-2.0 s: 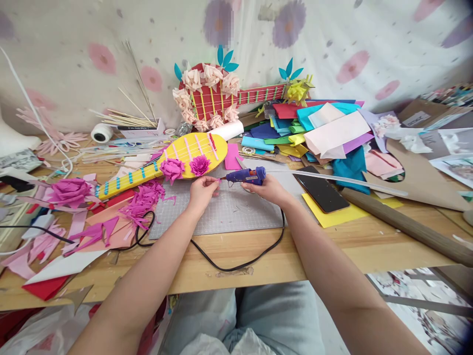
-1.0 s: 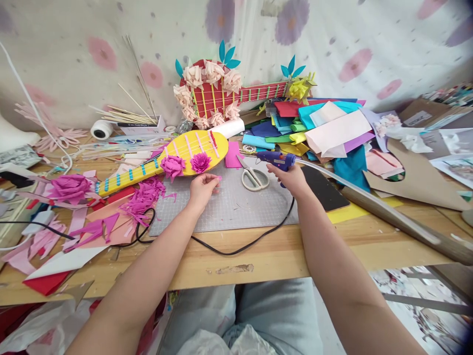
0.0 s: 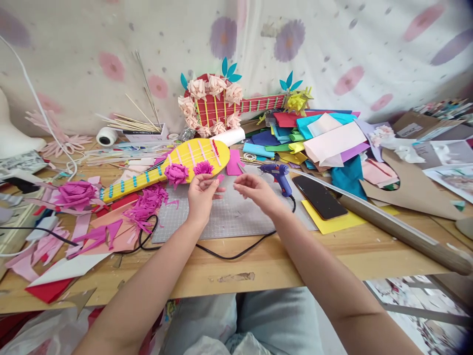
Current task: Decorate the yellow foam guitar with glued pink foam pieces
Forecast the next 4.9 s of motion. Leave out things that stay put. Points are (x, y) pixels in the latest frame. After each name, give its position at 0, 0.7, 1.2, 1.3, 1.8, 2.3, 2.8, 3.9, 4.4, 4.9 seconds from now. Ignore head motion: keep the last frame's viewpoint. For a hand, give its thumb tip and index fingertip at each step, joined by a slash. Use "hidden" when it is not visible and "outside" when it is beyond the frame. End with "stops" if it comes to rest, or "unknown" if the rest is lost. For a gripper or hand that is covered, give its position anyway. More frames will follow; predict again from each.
left hand: (221, 179)/(211, 178) (192, 167)/(182, 170) (187, 172)/(172, 169) (185, 172)/(171, 169) (197, 184)/(188, 178) (201, 186)/(191, 181) (202, 185)/(192, 182) (200, 180)/(192, 180) (199, 180)/(190, 180) (189, 174)/(182, 171)
right hand: (234, 187)/(237, 185) (204, 179)/(209, 171) (197, 180)/(200, 155) (198, 180)/(201, 156) (204, 179)/(209, 160) (206, 179)/(209, 162) (206, 179)/(208, 164) (206, 177)/(209, 163) (210, 171)/(211, 162) (216, 168)/(214, 162)

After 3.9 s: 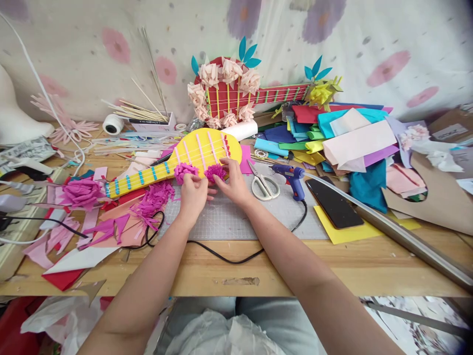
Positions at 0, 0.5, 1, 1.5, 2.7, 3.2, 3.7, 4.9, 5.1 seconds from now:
left hand: (208, 178)/(200, 178) (207, 179)/(198, 178) (197, 173)/(190, 169) (217, 176)/(220, 166) (206, 169)/(210, 168) (213, 172)/(218, 162) (211, 178)/(217, 159) (209, 173)/(202, 150) (185, 176)/(188, 167)
right hand: (215, 176)/(218, 161) (219, 170)/(220, 160) (225, 167)/(224, 160) (234, 166)/(235, 161) (233, 178)/(227, 177) (219, 167)/(218, 158) (226, 174)/(222, 166) (236, 178)/(230, 170) (240, 176)/(236, 172)

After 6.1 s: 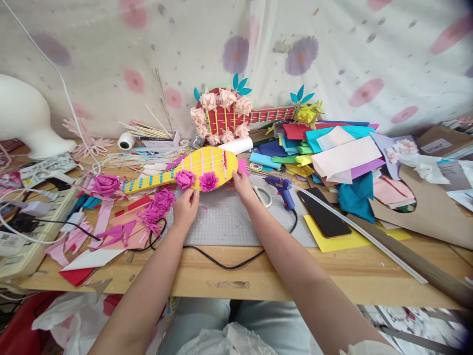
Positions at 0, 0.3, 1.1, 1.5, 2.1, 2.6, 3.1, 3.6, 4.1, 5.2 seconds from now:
yellow foam guitar: (202, 168) (201, 166) (203, 153) (202, 146) (206, 126) (203, 130) stops
left hand: (198, 192)/(197, 198) (200, 193)/(198, 193) (178, 170)/(172, 165) (173, 160)/(172, 153) (161, 167)/(168, 176) (189, 182)/(190, 188) (190, 178)/(191, 180) (204, 188)/(206, 190) stops
right hand: (232, 171)/(232, 171) (232, 173)/(231, 172) (238, 170)/(234, 164) (232, 168)/(232, 162) (224, 155)/(227, 151) (228, 166)/(233, 157) (231, 183)/(234, 172) (238, 174)/(241, 168) (234, 172)/(235, 165) (239, 170)/(238, 164)

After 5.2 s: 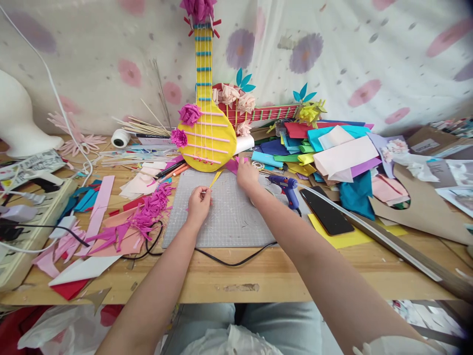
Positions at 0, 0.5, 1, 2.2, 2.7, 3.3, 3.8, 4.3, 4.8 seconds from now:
pink foam rectangle: (238, 165) (222, 178) (198, 191) (206, 199) (212, 199) (213, 199) (210, 196) stops
left hand: (211, 190)/(211, 192) (216, 187)/(220, 185) (192, 187)/(194, 180) (202, 192)/(207, 188) (208, 193)/(211, 190) (203, 187)/(209, 185) (208, 190)/(209, 187) (207, 189)/(208, 184) (206, 189)/(207, 183)
right hand: (243, 168)/(241, 163) (233, 183)/(235, 175) (233, 184)/(232, 180) (242, 168)/(241, 168) (215, 197)/(219, 194) (218, 197)/(220, 194) (217, 193)/(217, 188) (214, 196)/(214, 182) (213, 197)/(217, 183)

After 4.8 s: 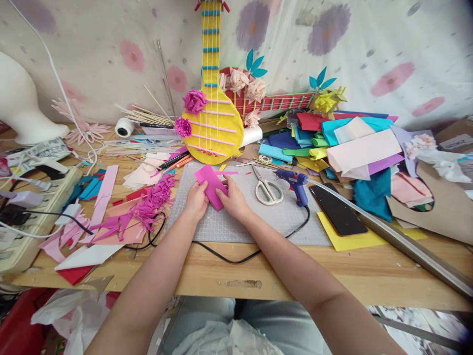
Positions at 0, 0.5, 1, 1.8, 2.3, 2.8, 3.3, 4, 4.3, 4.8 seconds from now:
white-handled scissors: (265, 188) (265, 188) (261, 185) (255, 191) (241, 202) (244, 199) (244, 199) (244, 199) (245, 200) (248, 201)
pink foam rectangle: (212, 186) (215, 184) (207, 180) (199, 176) (200, 176) (203, 179) stops
left hand: (209, 181)/(210, 176) (217, 183)/(216, 180) (209, 179)/(204, 178) (200, 175)/(196, 172) (200, 177)/(197, 172) (204, 179)/(202, 177) stops
right hand: (216, 190)/(221, 176) (224, 188)/(227, 182) (257, 186)/(257, 182) (249, 196)/(253, 190) (233, 209)/(239, 209) (238, 206)/(246, 207) (238, 205)/(248, 209) (238, 206)/(247, 206) (239, 207)/(249, 206) (241, 208)/(252, 209)

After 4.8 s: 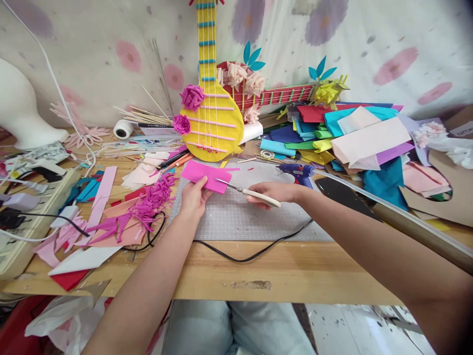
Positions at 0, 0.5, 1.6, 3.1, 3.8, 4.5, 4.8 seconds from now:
pink foam rectangle: (207, 177) (209, 177) (216, 177) (226, 183) (230, 182) stops
left hand: (207, 177)/(204, 174) (208, 177)/(205, 174) (215, 179)/(214, 176) (224, 183)/(224, 179) (219, 177)/(221, 177) stops

